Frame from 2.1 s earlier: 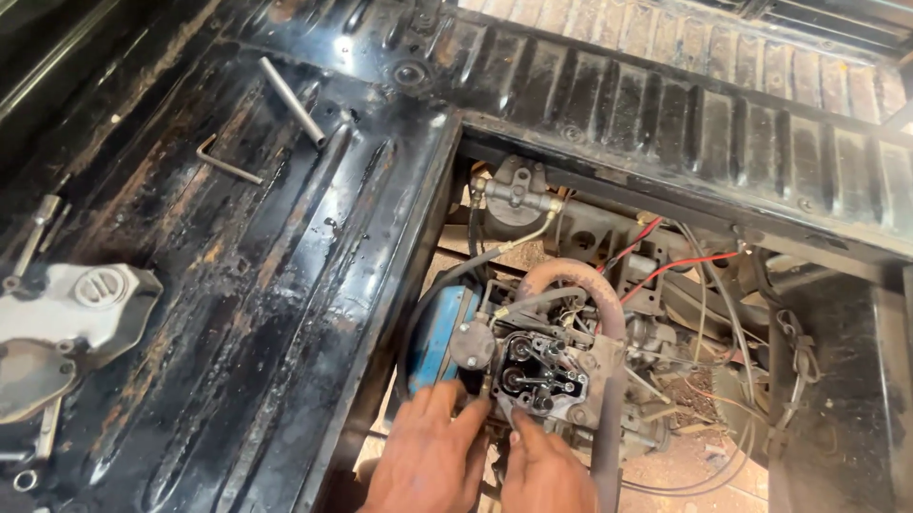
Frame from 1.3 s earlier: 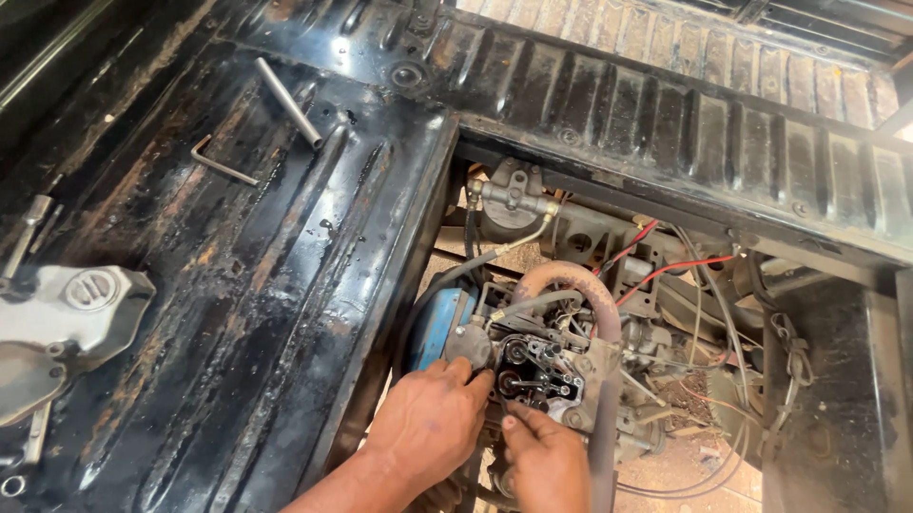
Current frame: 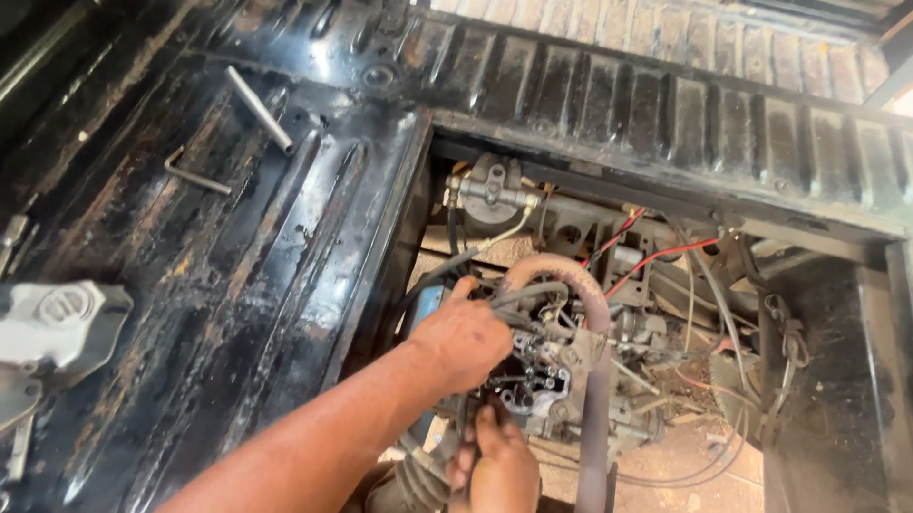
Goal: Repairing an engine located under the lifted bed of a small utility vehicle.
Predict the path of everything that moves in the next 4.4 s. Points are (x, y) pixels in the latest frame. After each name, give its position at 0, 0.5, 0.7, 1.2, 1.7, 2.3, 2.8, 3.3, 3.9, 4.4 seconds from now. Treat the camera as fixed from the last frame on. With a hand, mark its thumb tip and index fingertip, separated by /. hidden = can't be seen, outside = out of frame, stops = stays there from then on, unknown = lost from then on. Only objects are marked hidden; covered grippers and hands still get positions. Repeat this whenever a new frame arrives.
dark-handled scraper blade: (492, 409) (495, 403) (488, 402) (492, 413) (495, 424) (503, 435) (497, 418) (490, 402) (488, 404) hidden
left hand: (473, 352)/(476, 353) (475, 352)/(479, 349) (475, 349)/(477, 351) (474, 352)/(477, 355) (487, 376)/(486, 368) (488, 387)/(482, 377) (486, 382)/(483, 369) (398, 498)/(399, 482) (470, 472)/(478, 411) (466, 472)/(475, 416)
right hand: (487, 404)/(485, 391) (494, 408)/(488, 390) (481, 402)/(478, 385) (489, 430)/(493, 413) (490, 440)/(506, 420) (498, 447)/(506, 406) (500, 453)/(495, 402) (493, 441)/(494, 398) (487, 429)/(494, 397) (486, 434)/(490, 407)

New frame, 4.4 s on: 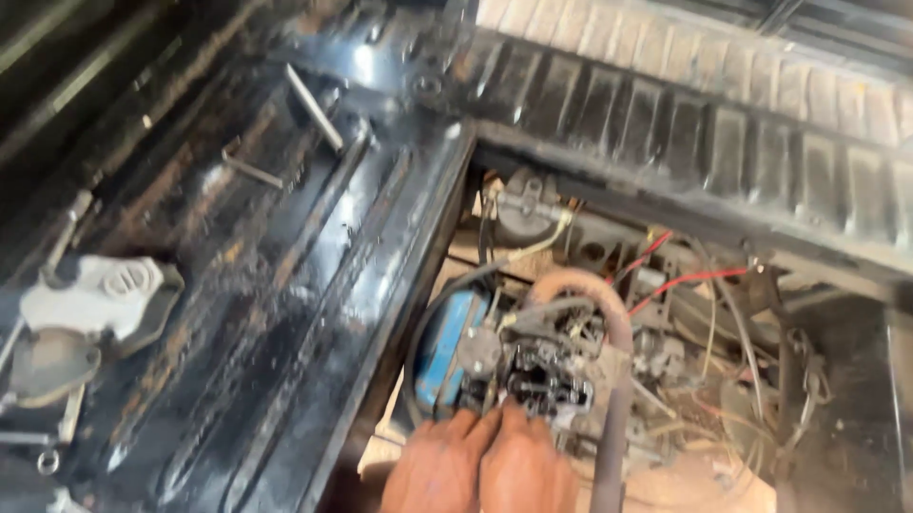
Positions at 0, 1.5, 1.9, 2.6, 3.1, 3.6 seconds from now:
dark-handled scraper blade: hidden (499, 426) (493, 418) (498, 410) (497, 403) (497, 411)
left hand: (478, 461)/(490, 410) (473, 427)/(469, 411) (481, 437)/(488, 406) (485, 444)/(490, 407) (477, 453)/(489, 412) (474, 449)/(490, 413)
right hand: (500, 428)/(504, 403) (500, 446)/(508, 419) (494, 434)/(503, 412) (505, 426)/(500, 432) (504, 428)/(501, 433) (503, 426)/(494, 428)

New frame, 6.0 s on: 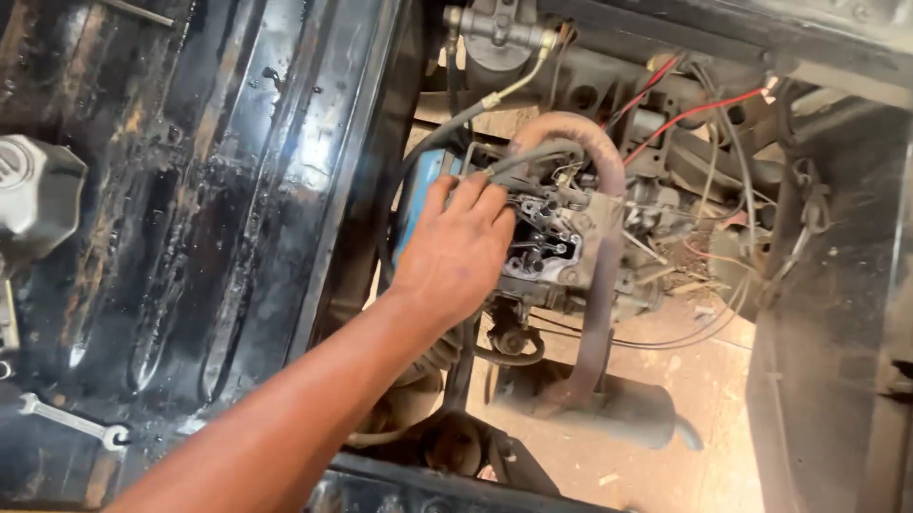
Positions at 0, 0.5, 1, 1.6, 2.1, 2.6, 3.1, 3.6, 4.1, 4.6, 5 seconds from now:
dark-handled scraper blade: hidden hidden (551, 312) (563, 198) (541, 156) (537, 153) (553, 135) (545, 137) (556, 156) (575, 198) (571, 201)
left hand: (492, 237)/(488, 228) (193, 225)/(192, 195) (406, 350)/(402, 308) (508, 300)/(501, 266) (537, 173)/(522, 137) (546, 167)/(532, 140) (546, 168)/(529, 131) (545, 167)/(531, 138) (548, 180)/(532, 146) (518, 199)/(524, 135) (520, 213)/(515, 146)

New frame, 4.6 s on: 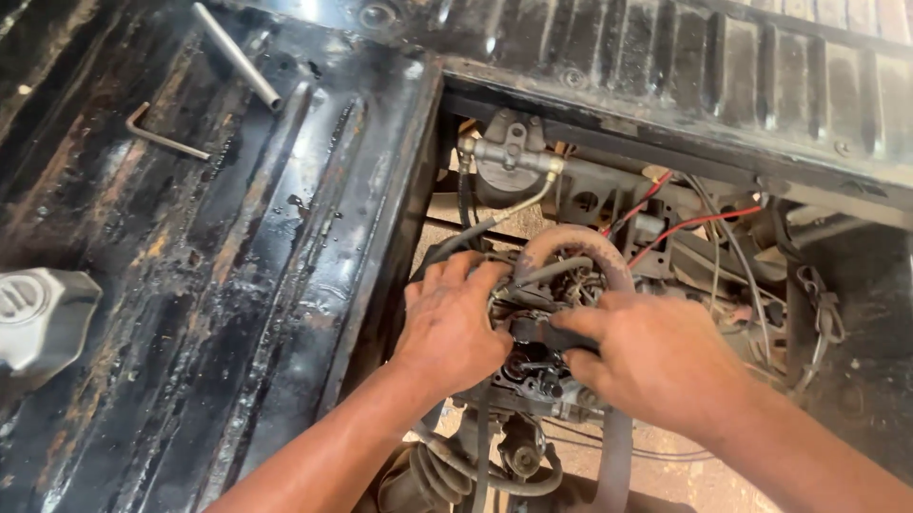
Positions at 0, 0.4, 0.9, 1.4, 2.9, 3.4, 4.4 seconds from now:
dark-handled scraper blade: (556, 336) (553, 342) (560, 336) (557, 331) (535, 301) (536, 306) (556, 356)
left hand: (500, 334)/(504, 270) (502, 347)/(495, 282) (502, 345)/(489, 283) (502, 343)/(490, 283) (502, 339)/(489, 281) (504, 341)/(492, 282) (499, 413)/(491, 391)
right hand: (571, 364)/(560, 323) (569, 371)/(557, 327) (571, 359)/(559, 323) (576, 350)/(560, 316) (558, 313)/(527, 289) (558, 328)/(531, 301) (573, 385)/(560, 359)

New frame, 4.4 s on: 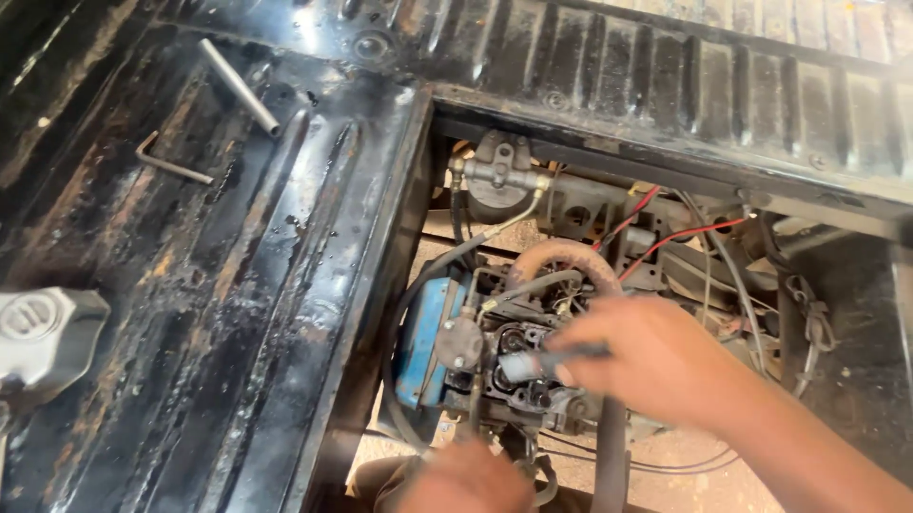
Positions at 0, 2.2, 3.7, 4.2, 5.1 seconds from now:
dark-handled scraper blade: (549, 359) (566, 386) (508, 317) (507, 330) (520, 394)
left hand: (500, 420)/(492, 399) (493, 488)/(466, 419) (491, 367)/(434, 309) (489, 363)/(432, 311) unknown
right hand: (566, 387)/(554, 363) (591, 415)/(580, 392) (524, 314)/(514, 293) (527, 324)/(512, 307) unknown

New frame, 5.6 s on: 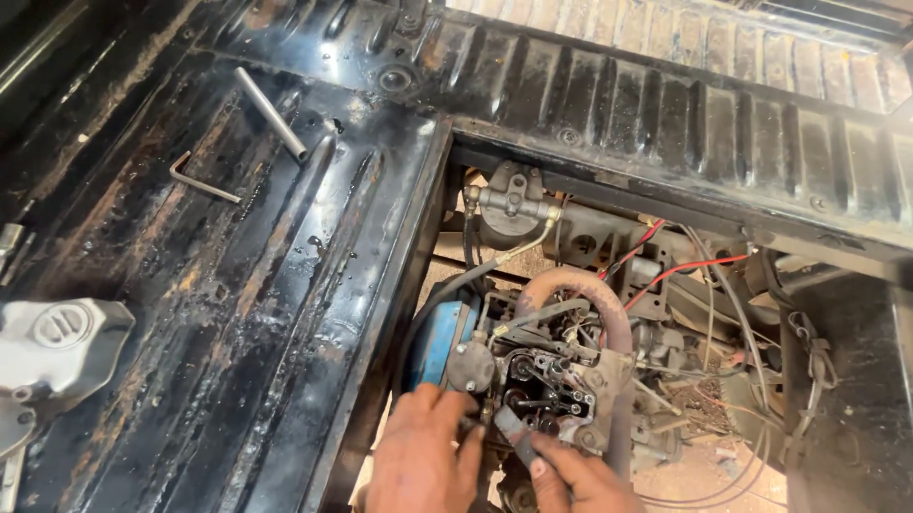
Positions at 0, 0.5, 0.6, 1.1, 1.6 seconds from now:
dark-handled scraper blade: (525, 446) (506, 447) (504, 446) (499, 437) (506, 443)
left hand: (479, 444)/(475, 413) (484, 474)/(496, 425) (485, 470)/(495, 424) (480, 467)/(490, 415) (478, 463)/(493, 417)
right hand: (538, 462)/(539, 434) (518, 465)/(517, 442) (517, 463)/(516, 440) (509, 456)/(513, 432) (517, 456)/(520, 437)

